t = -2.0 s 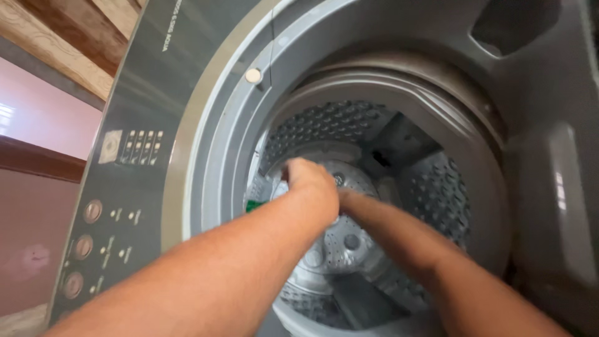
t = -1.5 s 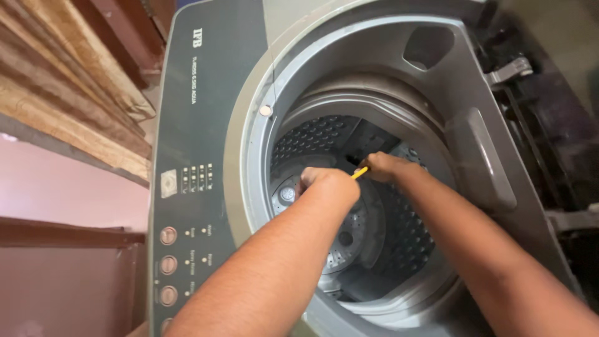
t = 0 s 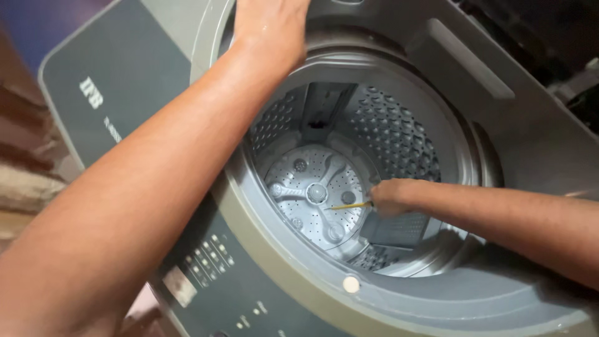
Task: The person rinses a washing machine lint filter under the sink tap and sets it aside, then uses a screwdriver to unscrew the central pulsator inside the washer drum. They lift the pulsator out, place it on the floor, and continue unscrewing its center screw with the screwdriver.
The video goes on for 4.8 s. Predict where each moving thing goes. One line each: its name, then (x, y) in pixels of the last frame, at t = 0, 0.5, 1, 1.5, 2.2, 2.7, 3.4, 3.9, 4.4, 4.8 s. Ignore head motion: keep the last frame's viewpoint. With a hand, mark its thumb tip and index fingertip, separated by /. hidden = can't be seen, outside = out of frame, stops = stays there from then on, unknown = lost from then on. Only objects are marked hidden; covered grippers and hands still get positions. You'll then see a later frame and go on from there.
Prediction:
screwdriver with green handle and yellow shaft: (360, 205) (354, 209) (353, 207) (351, 202) (371, 225) (359, 247) (351, 236) (353, 240) (352, 202) (363, 183)
left hand: (295, 42)/(301, 15) (318, 82)/(331, 52) (324, 88)/(337, 57) (324, 85)/(336, 52) (332, 93)/(341, 57) (335, 99)/(342, 61) (335, 102)/(348, 58) (336, 103)/(346, 63) (335, 101)/(347, 61) (331, 101)/(345, 65)
right hand: (385, 205)/(383, 206) (372, 214)/(369, 212) (370, 213)/(369, 212) (367, 207)/(370, 207) (392, 240)/(388, 234) (372, 263)/(377, 266) (355, 236)/(355, 247) (357, 242)/(358, 255) (356, 206)/(361, 219) (381, 192)/(382, 193)

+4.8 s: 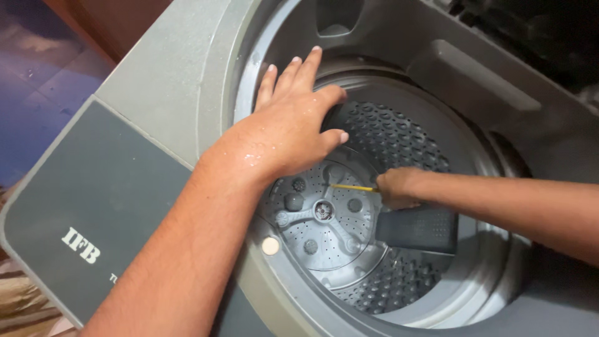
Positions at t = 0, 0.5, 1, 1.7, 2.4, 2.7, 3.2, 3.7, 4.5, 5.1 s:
screwdriver with green handle and yellow shaft: (369, 189) (405, 182) (390, 167) (346, 158) (317, 140) (318, 132) (320, 132) (316, 123) (360, 167) (385, 192)
small round grey pulsator cap: (294, 201) (294, 201) (294, 201) (294, 201) hidden hidden hidden (376, 195) outside outside
left hand: (340, 141)/(343, 97) (328, 139)/(329, 99) (324, 150)/(322, 131) (367, 152)/(347, 124) (325, 132)/(308, 120) (334, 139)/(316, 129) (332, 143)/(316, 132) (322, 128)/(319, 111) (397, 183)/(407, 173) (425, 187)/(430, 182)
right hand: (390, 196)/(389, 194) (434, 172)/(430, 169) (418, 168)/(406, 151) (396, 133)/(391, 131) (293, 209)/(291, 197) (277, 209)/(272, 192) (303, 206)/(291, 182) (410, 209)/(354, 175) outside outside

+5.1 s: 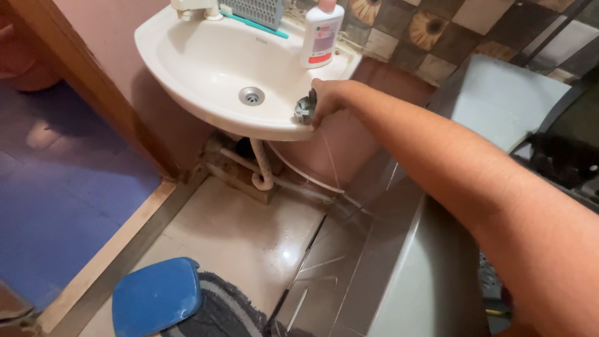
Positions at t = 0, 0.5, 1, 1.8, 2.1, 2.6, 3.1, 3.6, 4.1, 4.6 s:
screwdriver with green handle and yellow shaft: (496, 313) (496, 309) (489, 301) (582, 306) (561, 281) (518, 262) (515, 260) outside outside outside
small round grey pulsator cap: (305, 109) (299, 107) (361, 71) (494, 106) (484, 104) (499, 103) (520, 103) stops
left hand: (547, 315)/(541, 303) (563, 320)/(554, 310) (575, 319)/(562, 310) (584, 321)/(554, 301) outside/(572, 249) (551, 204)/(518, 220) (525, 180)/(503, 199) (546, 192)/(516, 206) (530, 231)/(503, 233) (531, 243)/(513, 251)
right hand: (313, 131)/(315, 93) (314, 128)/(302, 93) (379, 97)/(368, 51) (504, 120)/(501, 93) (492, 119)/(485, 90) (474, 98)/(471, 89) (595, 336)/(560, 296) outside outside outside

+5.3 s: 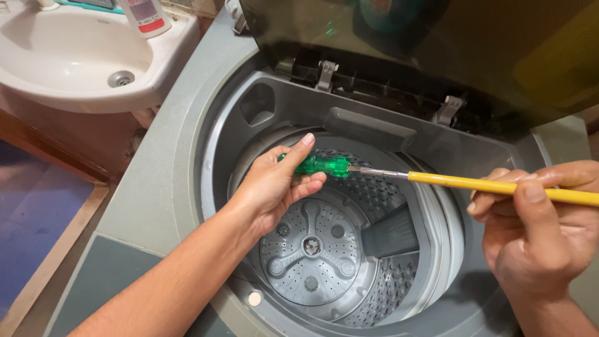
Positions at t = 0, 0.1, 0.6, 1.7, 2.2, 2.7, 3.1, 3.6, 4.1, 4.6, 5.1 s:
screwdriver with green handle and yellow shaft: (440, 180) (440, 180) (432, 188) (355, 185) (411, 162) (362, 230) (353, 233) (342, 223) (319, 221) (310, 221) (318, 218)
left hand: (307, 138)/(307, 158) (308, 137)/(308, 158) (321, 146)/(317, 182) (313, 132)/(322, 124) (270, 119)/(258, 101) (273, 217)/(293, 183) (267, 211)/(298, 176) (276, 225)/(267, 179) (258, 231)/(245, 190) (243, 211)/(229, 206) (241, 204)/(232, 203)
right hand: (530, 186)/(534, 195) (527, 188)/(532, 196) (488, 197)/(494, 193) (358, 208)/(363, 204) (469, 200)/(461, 182) (396, 226)/(381, 223) (371, 228)/(362, 223) (356, 212)/(353, 210) (333, 208)/(328, 205) (318, 210)/(314, 209) (330, 208)/(327, 206)

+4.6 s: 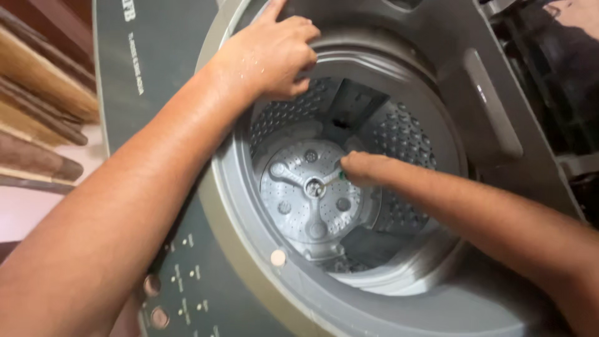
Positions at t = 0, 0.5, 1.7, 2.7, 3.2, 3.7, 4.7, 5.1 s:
screwdriver with green handle and yellow shaft: (338, 176) (347, 183) (344, 217) (342, 210) (339, 205) (346, 204) (344, 197) (331, 189)
left hand: (302, 85)/(298, 70) (307, 76)/(302, 69) (315, 73)/(311, 70) (305, 146)/(333, 114) (276, 219)/(273, 184) (264, 189)/(280, 170) (268, 184)/(283, 165) (282, 181)/(313, 154)
right hand: (353, 175)/(351, 173) (363, 186)/(363, 184) (359, 244)/(359, 250) (359, 233)/(365, 241) (358, 226)/(364, 230) (361, 227)/(365, 227) (361, 212)/(360, 206) (344, 194)/(345, 194)

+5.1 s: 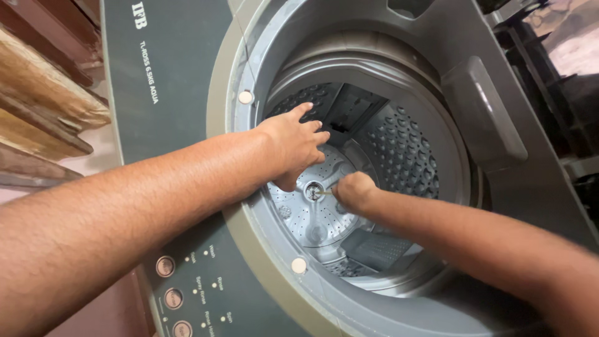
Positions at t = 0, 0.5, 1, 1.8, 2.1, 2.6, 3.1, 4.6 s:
screwdriver with green handle and yellow shaft: (330, 192) (325, 189) (348, 189) (333, 181) (334, 180) (336, 180) (346, 191) (335, 181)
left hand: (286, 185)/(316, 158) (279, 116)/(296, 91) (278, 132)/(291, 115) (284, 123)/(291, 110) (282, 123)/(288, 111) (284, 122)/(288, 110) (281, 127)/(288, 110) (278, 122)/(278, 112)
right hand: (344, 197)/(344, 196) (335, 188)/(335, 187) (345, 188)/(351, 197) (340, 177)/(334, 172) (340, 173)/(340, 157) (335, 162)/(345, 155) (346, 189)/(352, 179) (339, 161)/(343, 154)

